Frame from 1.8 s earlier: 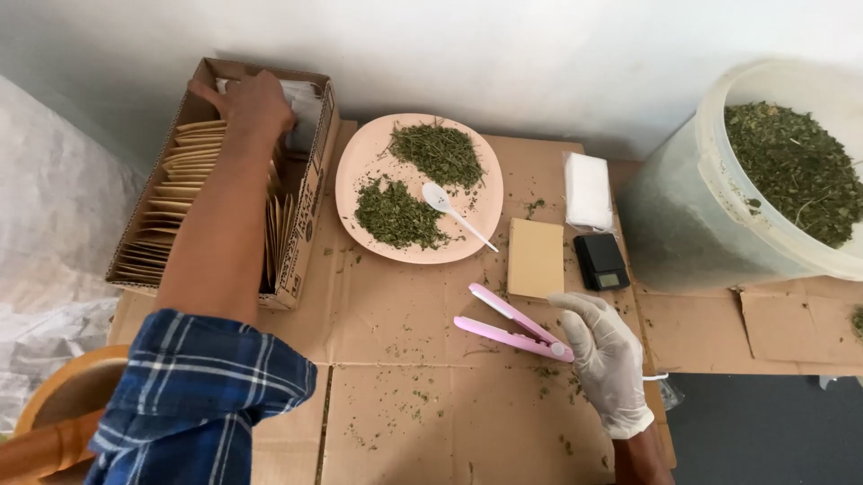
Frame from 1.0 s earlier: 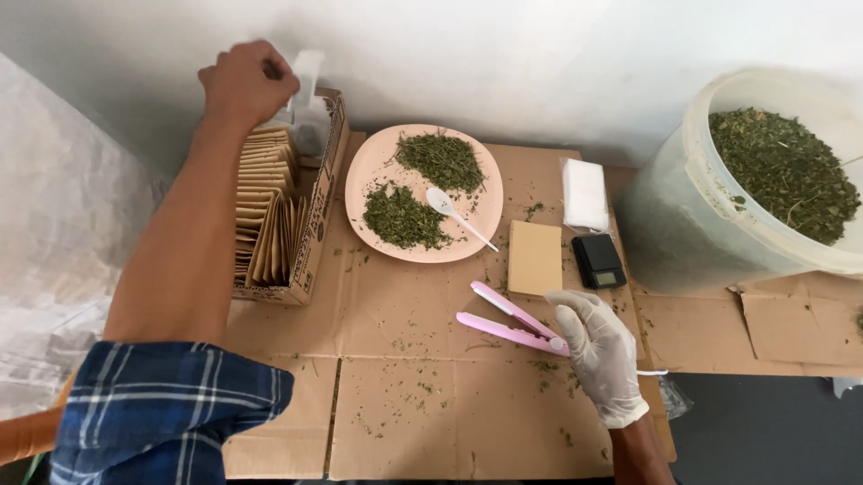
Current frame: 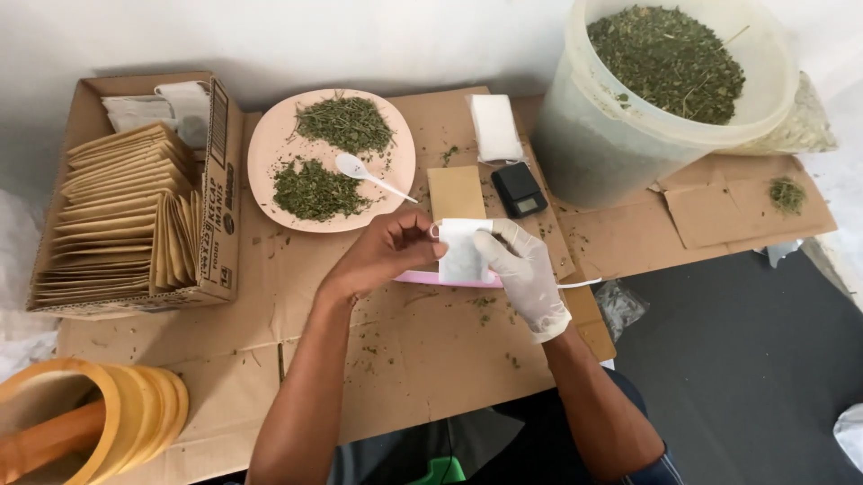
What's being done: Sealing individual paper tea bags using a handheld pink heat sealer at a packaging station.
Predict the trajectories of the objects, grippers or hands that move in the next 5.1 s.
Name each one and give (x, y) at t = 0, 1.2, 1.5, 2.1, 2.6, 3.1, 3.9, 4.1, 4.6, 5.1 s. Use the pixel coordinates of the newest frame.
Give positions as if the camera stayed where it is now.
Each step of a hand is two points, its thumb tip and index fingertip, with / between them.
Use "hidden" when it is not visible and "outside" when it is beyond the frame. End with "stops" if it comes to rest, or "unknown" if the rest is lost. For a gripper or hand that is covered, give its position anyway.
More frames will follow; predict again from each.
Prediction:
white paper tea bag: (464, 251) (455, 261) (454, 265) (465, 260) (466, 259) (460, 269) (400, 264) (375, 261) (360, 268) (377, 280)
pink handheld heat sealer: (452, 279) (452, 279) (452, 279) (452, 279) (452, 279) (452, 279) (452, 279) (452, 279) (424, 267) (422, 268)
left hand: (445, 253)/(442, 242) (446, 246)/(447, 235) (440, 247)/(439, 238) (373, 222)/(387, 255) (466, 325)/(469, 290) (464, 303)/(432, 228) (388, 266)/(355, 210) (364, 261)/(330, 203) (350, 269)/(316, 213) (367, 281)/(351, 223)
right hand: (475, 239)/(472, 229) (464, 239)/(459, 254) (468, 236)/(462, 258) (482, 234)/(474, 235) (481, 238)/(480, 233) (476, 242)/(473, 240) (470, 262)/(482, 230) (464, 300)/(474, 254) (454, 289)/(456, 253) (436, 293)/(441, 243)

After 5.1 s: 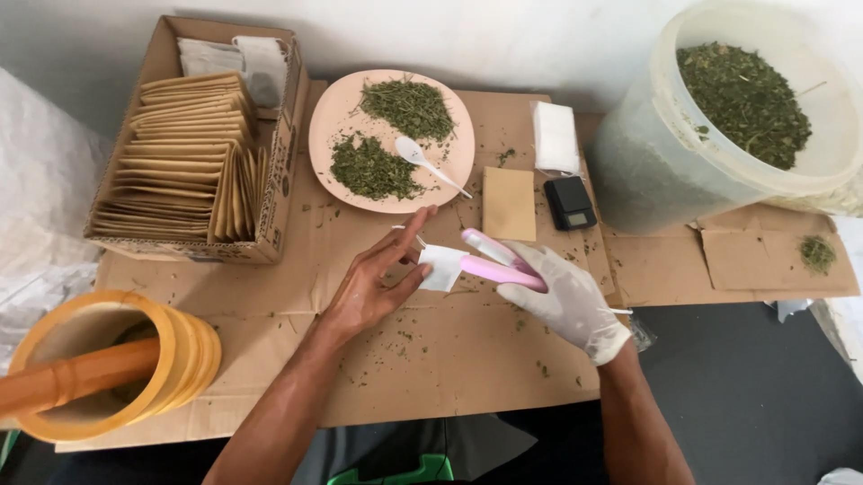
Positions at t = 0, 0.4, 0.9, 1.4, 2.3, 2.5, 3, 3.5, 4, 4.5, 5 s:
pink handheld heat sealer: (502, 264) (478, 266) stops
left hand: (427, 268)/(427, 207) (439, 275)/(443, 210) (439, 274)/(444, 212) (436, 276)/(443, 214) (438, 276)/(434, 210) stops
right hand: (491, 291)/(498, 242) (472, 289)/(481, 254) stops

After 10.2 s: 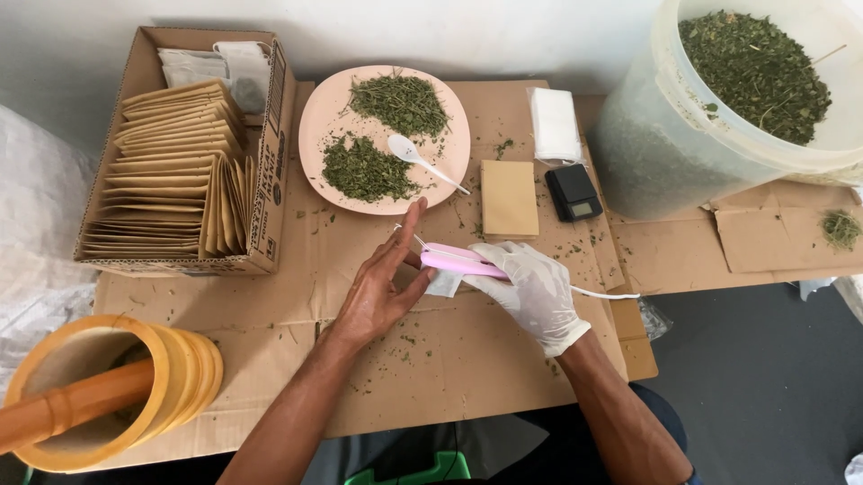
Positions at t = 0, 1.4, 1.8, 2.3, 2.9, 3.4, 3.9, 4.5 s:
white paper tea bag: (445, 278) (445, 278) (445, 276) (416, 249) (406, 244) (404, 245) stops
pink handheld heat sealer: (467, 261) (467, 262) (465, 259) (503, 243) (494, 268) (496, 285) (468, 298) (468, 298)
left hand: (432, 274)/(415, 204) (431, 274)/(416, 203) (428, 272)/(413, 199) (401, 252)/(372, 183) (388, 246)/(354, 179) (386, 247)/(351, 179) (382, 244)/(345, 179) (380, 247)/(342, 180)
right hand: (469, 280)/(475, 252) (469, 280)/(476, 252) (473, 278)/(477, 248) (493, 267)/(506, 221) (486, 293)/(493, 247) (481, 300)/(491, 250) (519, 248)/(512, 204) (519, 227)/(519, 216)

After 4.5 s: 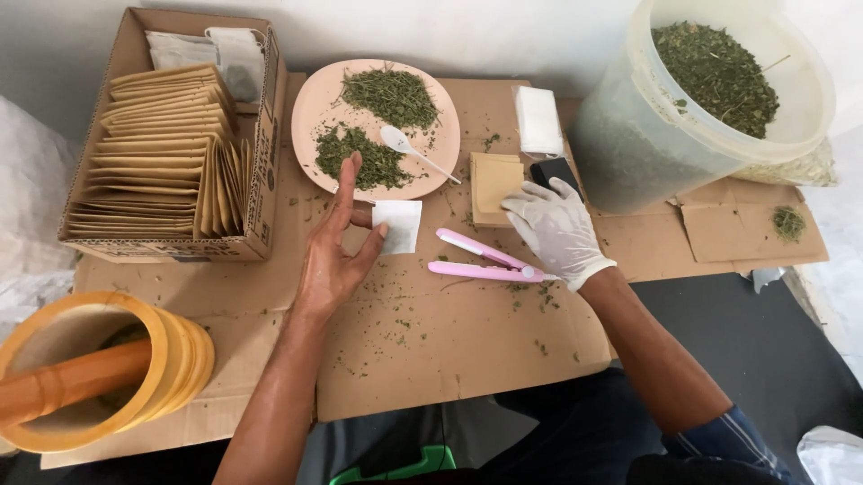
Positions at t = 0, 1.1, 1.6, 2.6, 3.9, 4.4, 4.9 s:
white paper tea bag: (396, 226) (430, 254) (435, 261) (426, 270) (454, 279) (457, 278) (453, 286)
brown paper envelope: (496, 185) (407, 279) (414, 275) (399, 261) (420, 247) (429, 253) (427, 260)
left hand: (378, 229)/(344, 161) (413, 253)/(395, 174) (419, 256)/(406, 178) (379, 244)/(337, 174) (441, 277)/(440, 228) (448, 286)/(438, 231) (449, 291)/(441, 235)
right hand: (506, 217)/(506, 207) (426, 241)/(415, 234) (440, 247)/(436, 236) (426, 250)/(412, 248) (417, 259)/(424, 251) (429, 244)/(429, 264) (436, 244)/(432, 265)

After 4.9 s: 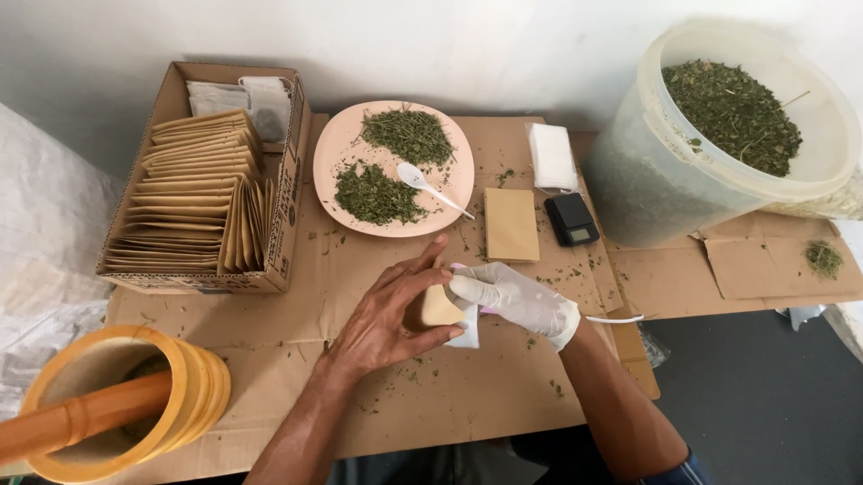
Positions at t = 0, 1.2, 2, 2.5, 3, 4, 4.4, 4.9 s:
white paper tea bag: (465, 326) (470, 321) hidden hidden hidden hidden hidden (512, 280)
brown paper envelope: (438, 302) (443, 301) (453, 302) (462, 319) (464, 319) (462, 311) (462, 313) (453, 303)
left hand: (460, 334)/(452, 278) (460, 334)/(443, 281) (442, 333)/(454, 257) (458, 343)/(469, 278) (463, 341)/(462, 286) (476, 337)/(463, 272) (475, 334)/(460, 282) (466, 328)/(445, 278)
right hand: (449, 283)/(445, 304) (447, 284)/(448, 302) (461, 314)/(461, 299) (481, 311)/(456, 283) (494, 318)/(457, 280) (480, 298)/(452, 279) (491, 310)/(452, 283) (513, 269)/(508, 245)

